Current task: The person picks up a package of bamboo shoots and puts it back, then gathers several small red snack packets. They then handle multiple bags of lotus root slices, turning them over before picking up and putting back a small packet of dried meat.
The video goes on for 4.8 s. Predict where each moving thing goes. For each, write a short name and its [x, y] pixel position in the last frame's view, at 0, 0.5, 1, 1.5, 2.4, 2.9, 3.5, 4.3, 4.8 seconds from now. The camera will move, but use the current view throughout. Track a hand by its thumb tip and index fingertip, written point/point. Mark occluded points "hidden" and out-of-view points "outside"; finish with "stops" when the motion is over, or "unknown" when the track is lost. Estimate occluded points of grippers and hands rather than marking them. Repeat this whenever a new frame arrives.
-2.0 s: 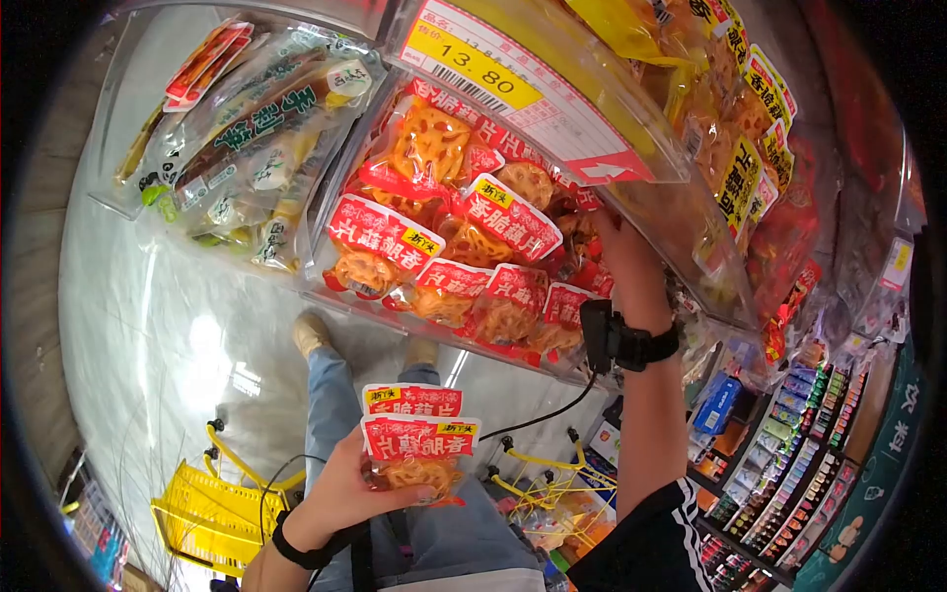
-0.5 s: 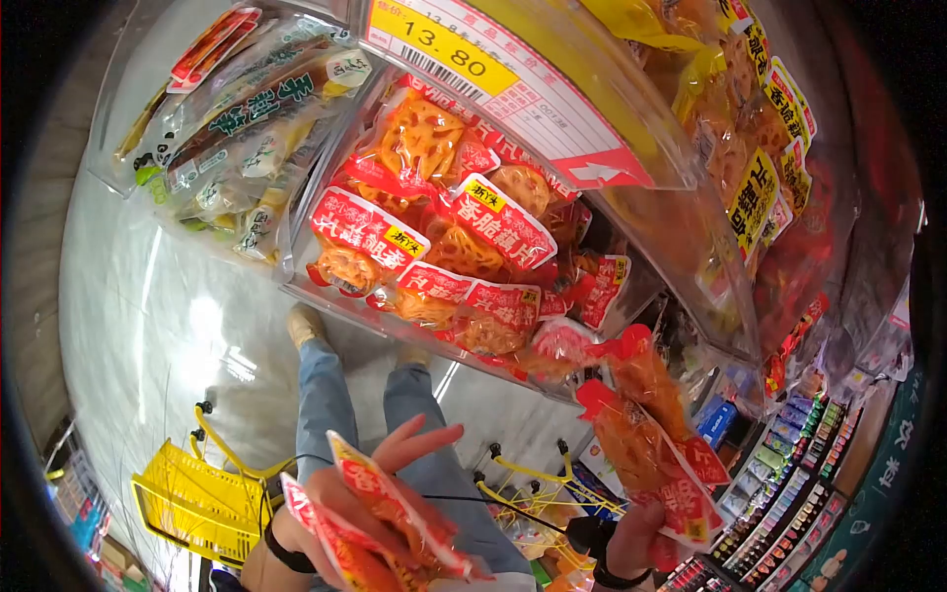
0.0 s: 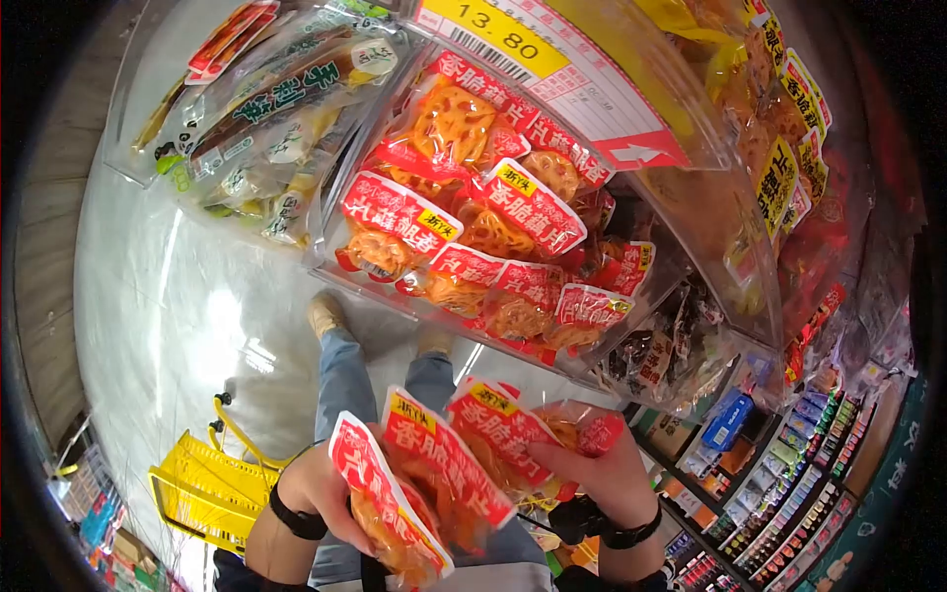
red lotus root slice packet: [385, 503] [383, 521] [335, 498] [368, 517] [371, 495] [373, 442] [322, 460] [378, 463] [404, 443]
red lotus root slice packet: [444, 468] [423, 465] [381, 445] [408, 461] [414, 433] [395, 372] [357, 400] [415, 402] [420, 375]
red lotus root slice packet: [500, 437] [459, 418] [424, 411] [452, 427] [467, 399] [425, 314] [392, 352] [431, 348] [605, 299]
red lotus root slice packet: [577, 441] [533, 395] [629, 307] [628, 233] [593, 215] [593, 215] hidden hidden hidden
red lotus root slice packet: hidden hidden [458, 490] [493, 499] [516, 469] [528, 413] [617, 225] [598, 200] [598, 200]
left hand: [372, 568]/[430, 519] [385, 568]/[418, 511] [341, 550]/[376, 498] [381, 566]/[399, 509] [388, 525]/[407, 463] [375, 483]/[382, 405] [322, 502]/[327, 412] [375, 525]/[396, 419] [412, 499]/[403, 399]
right hand: [526, 454]/[524, 423] [618, 368]/[578, 363] [672, 343]/[669, 320] [642, 267]/[667, 245] [588, 340]/[586, 327] [527, 454]/[531, 421] [634, 250]/[646, 227] [459, 429]/[464, 395] [626, 343]/[641, 313]

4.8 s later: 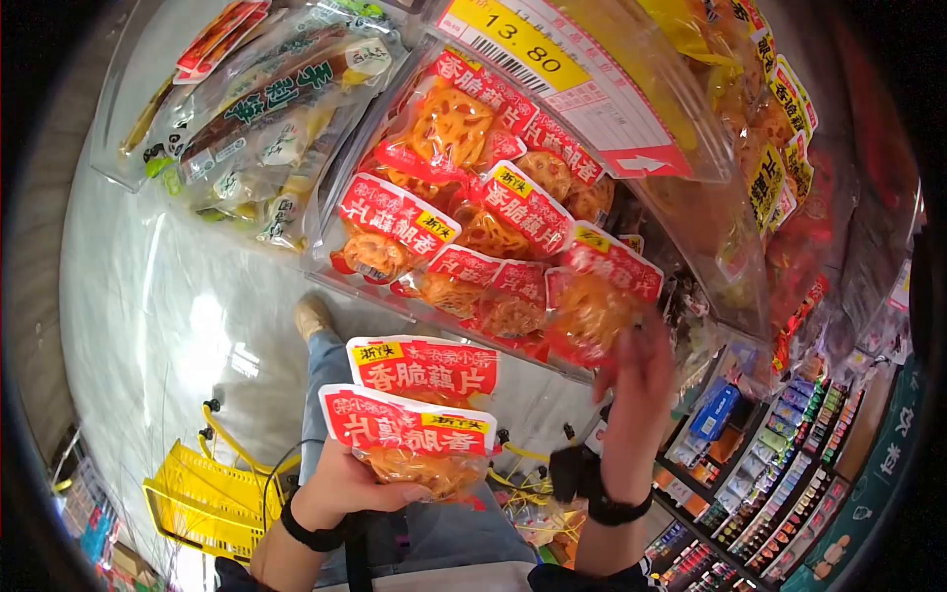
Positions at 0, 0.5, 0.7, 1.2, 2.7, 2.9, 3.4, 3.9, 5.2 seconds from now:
red lotus root slice packet: [411, 444] [405, 450] [394, 448] [364, 442] [468, 408] [475, 404] [454, 402] [462, 413] [624, 288]
red lotus root slice packet: [423, 376] [417, 389] [406, 383] [378, 369] [530, 411] [535, 407] [572, 390] [581, 331] hidden
red lotus root slice packet: [599, 296] [640, 267] [631, 240] [610, 221] [610, 242] stops
right hand: [621, 338]/[634, 309] [648, 313]/[652, 284] [627, 274]/[633, 238] [638, 244]/[646, 215] [550, 407]/[552, 377] [544, 438]/[539, 404] [594, 389]/[587, 375] [605, 334]/[620, 315] [634, 340]/[639, 324]

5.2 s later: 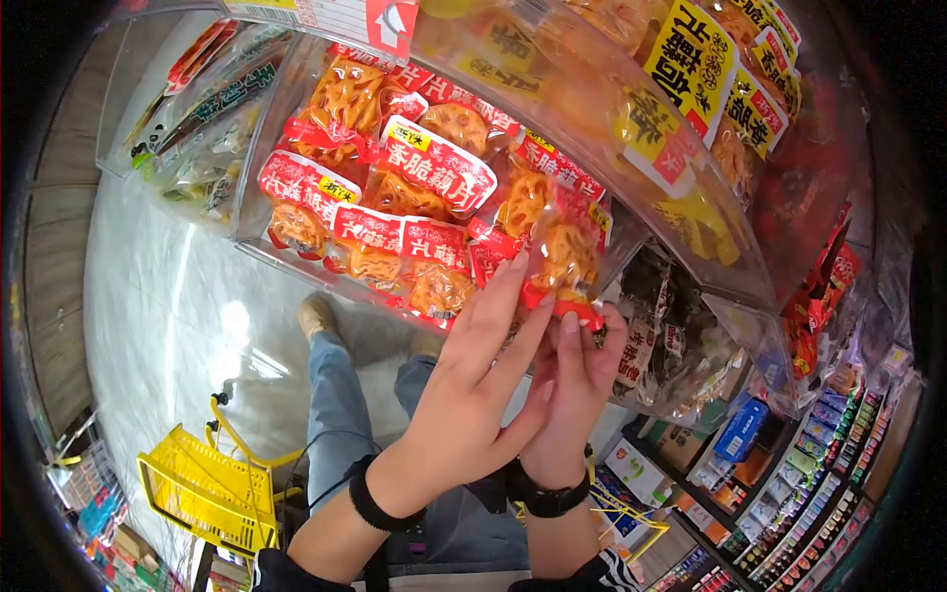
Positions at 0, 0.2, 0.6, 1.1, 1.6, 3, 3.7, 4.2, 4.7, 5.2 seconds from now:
red lotus root slice packet: [568, 255] [572, 217] [565, 224] stops
left hand: [535, 391]/[554, 300] [544, 341]/[552, 253] [498, 381]/[527, 320] outside unknown
right hand: [580, 319]/[594, 301] [586, 276]/[608, 246] [561, 365]/[563, 339] outside outside unknown

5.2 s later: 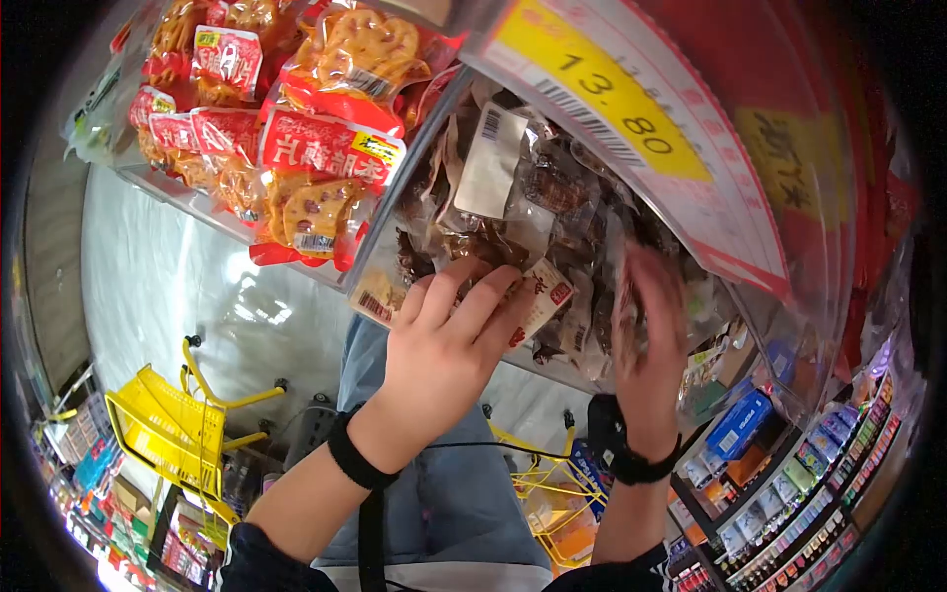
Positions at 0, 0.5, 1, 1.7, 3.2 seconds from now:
small dried meat packet with white label: [627, 311] [597, 328] [521, 307] hidden hidden
small dark dried meat packet: [392, 284] [392, 284] [422, 296] [427, 318] hidden
left hand: [501, 331]/[521, 290] [480, 341]/[515, 300] [427, 366]/[449, 333] [360, 360]/[370, 334] [419, 379]/[449, 285]
right hand: [615, 317]/[629, 262] [597, 341]/[599, 301] [535, 346]/[512, 281] [629, 276]/[661, 256] outside

